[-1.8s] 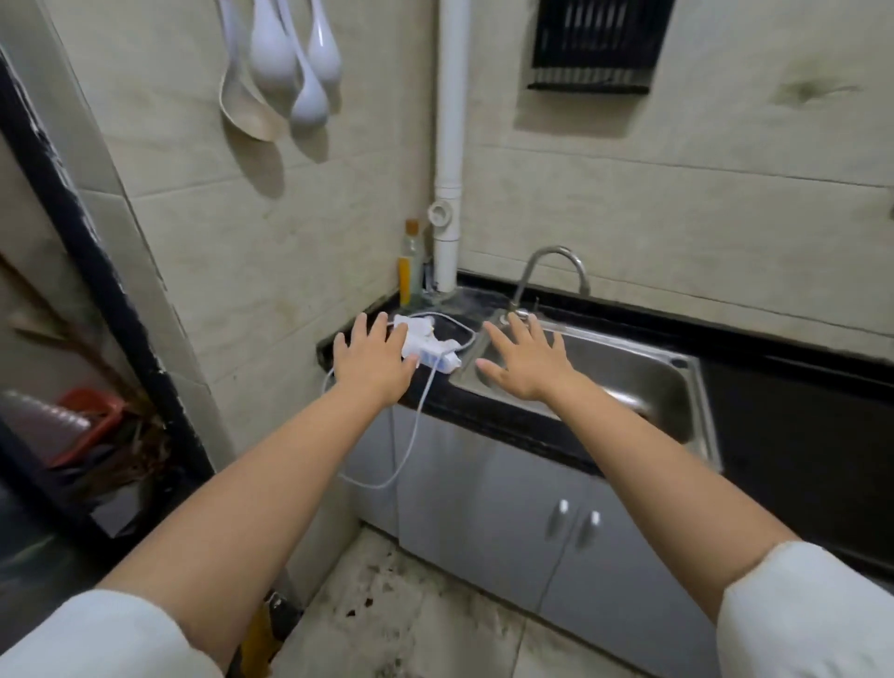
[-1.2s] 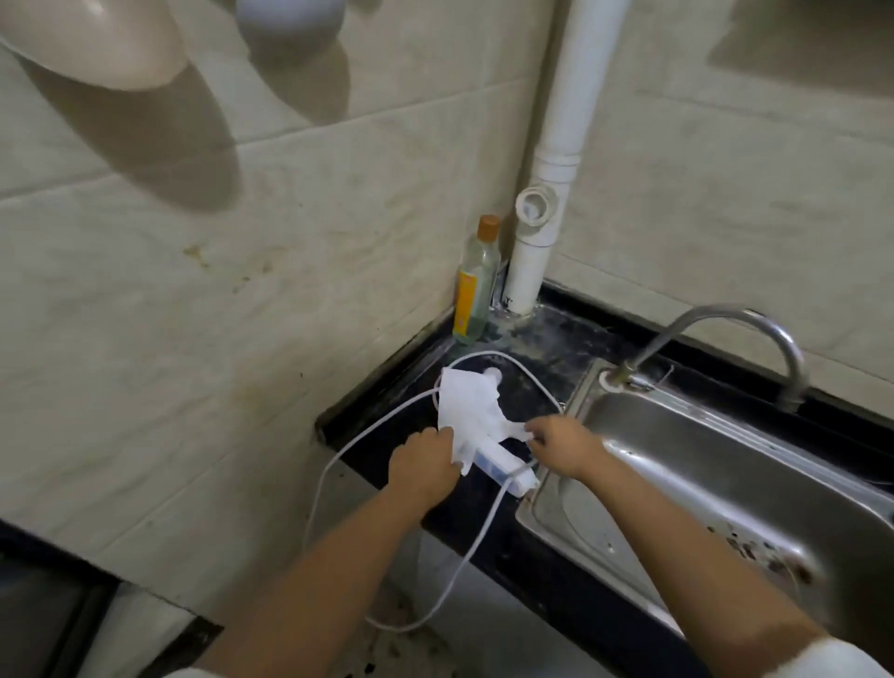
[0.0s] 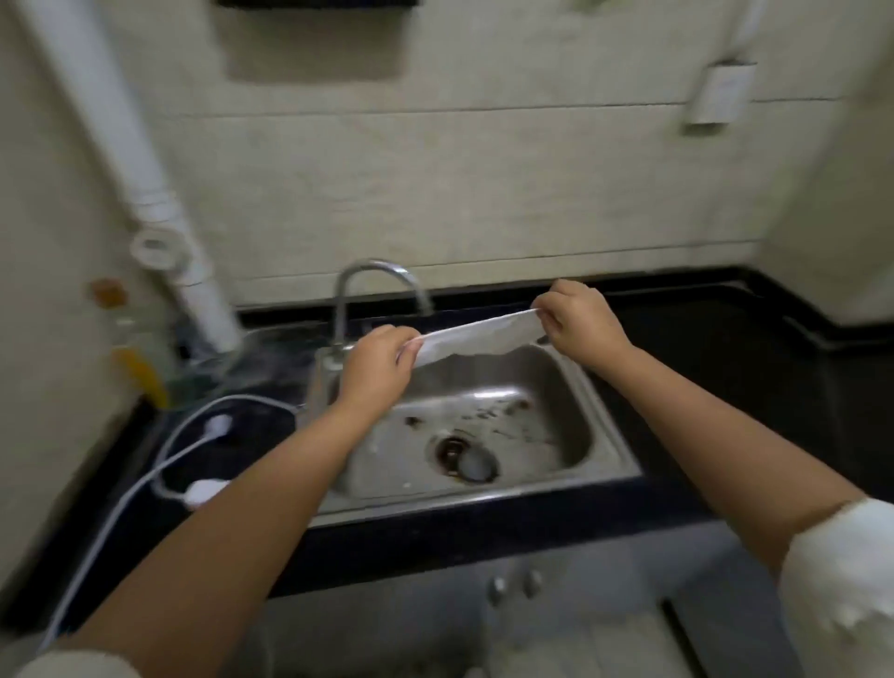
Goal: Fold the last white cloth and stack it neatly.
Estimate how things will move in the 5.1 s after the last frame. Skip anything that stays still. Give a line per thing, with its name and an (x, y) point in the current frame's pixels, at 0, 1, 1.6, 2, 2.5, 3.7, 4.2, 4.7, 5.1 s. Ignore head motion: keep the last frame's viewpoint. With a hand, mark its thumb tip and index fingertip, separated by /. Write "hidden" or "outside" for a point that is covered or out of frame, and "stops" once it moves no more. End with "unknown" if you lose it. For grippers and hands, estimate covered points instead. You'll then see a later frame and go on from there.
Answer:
white cloth: (479, 337) outside outside outside outside outside outside outside outside
left hand: (418, 334)/(418, 338) outside outside outside outside outside outside outside outside
right hand: (543, 315)/(539, 315) outside outside outside outside outside outside outside outside

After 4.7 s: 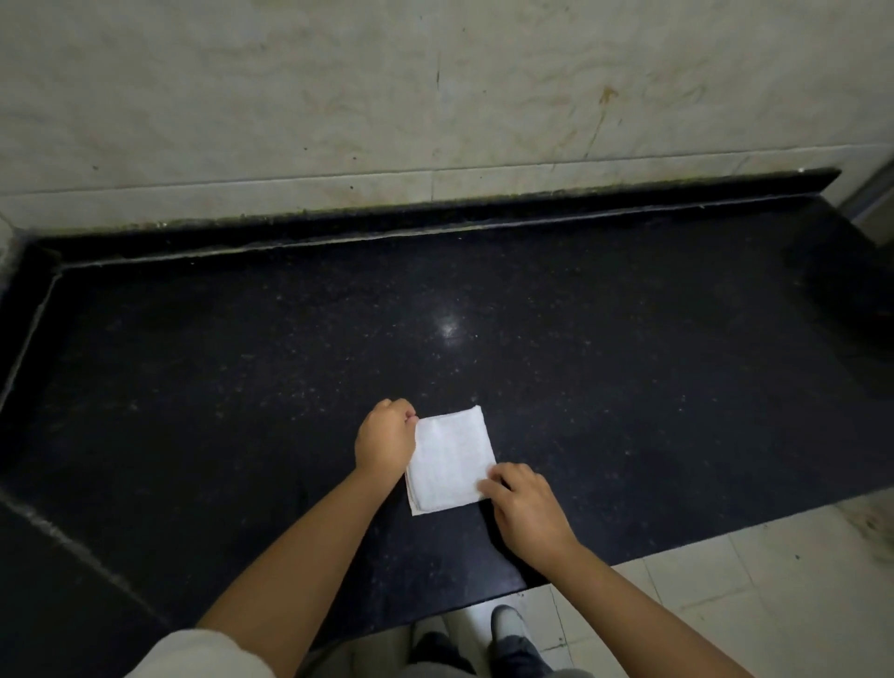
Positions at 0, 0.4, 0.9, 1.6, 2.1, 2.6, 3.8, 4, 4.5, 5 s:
white cloth: (450, 459) (452, 454) (720, 450) outside outside outside outside outside outside outside
left hand: (404, 412)/(406, 418) (458, 515)/(445, 496) (692, 454)/(674, 457) outside outside outside outside outside outside outside
right hand: (497, 525)/(480, 506) (511, 505)/(495, 494) (758, 459)/(734, 437) outside outside outside outside outside outside outside

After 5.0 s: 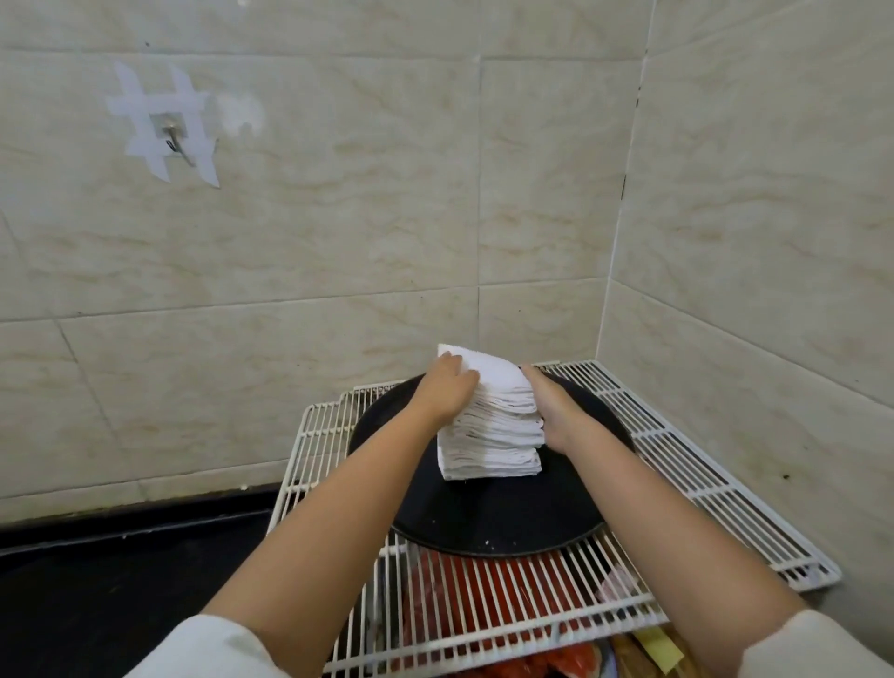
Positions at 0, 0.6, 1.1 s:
left hand: (472, 367)/(462, 360) (463, 391)/(455, 382) (448, 375)/(439, 390)

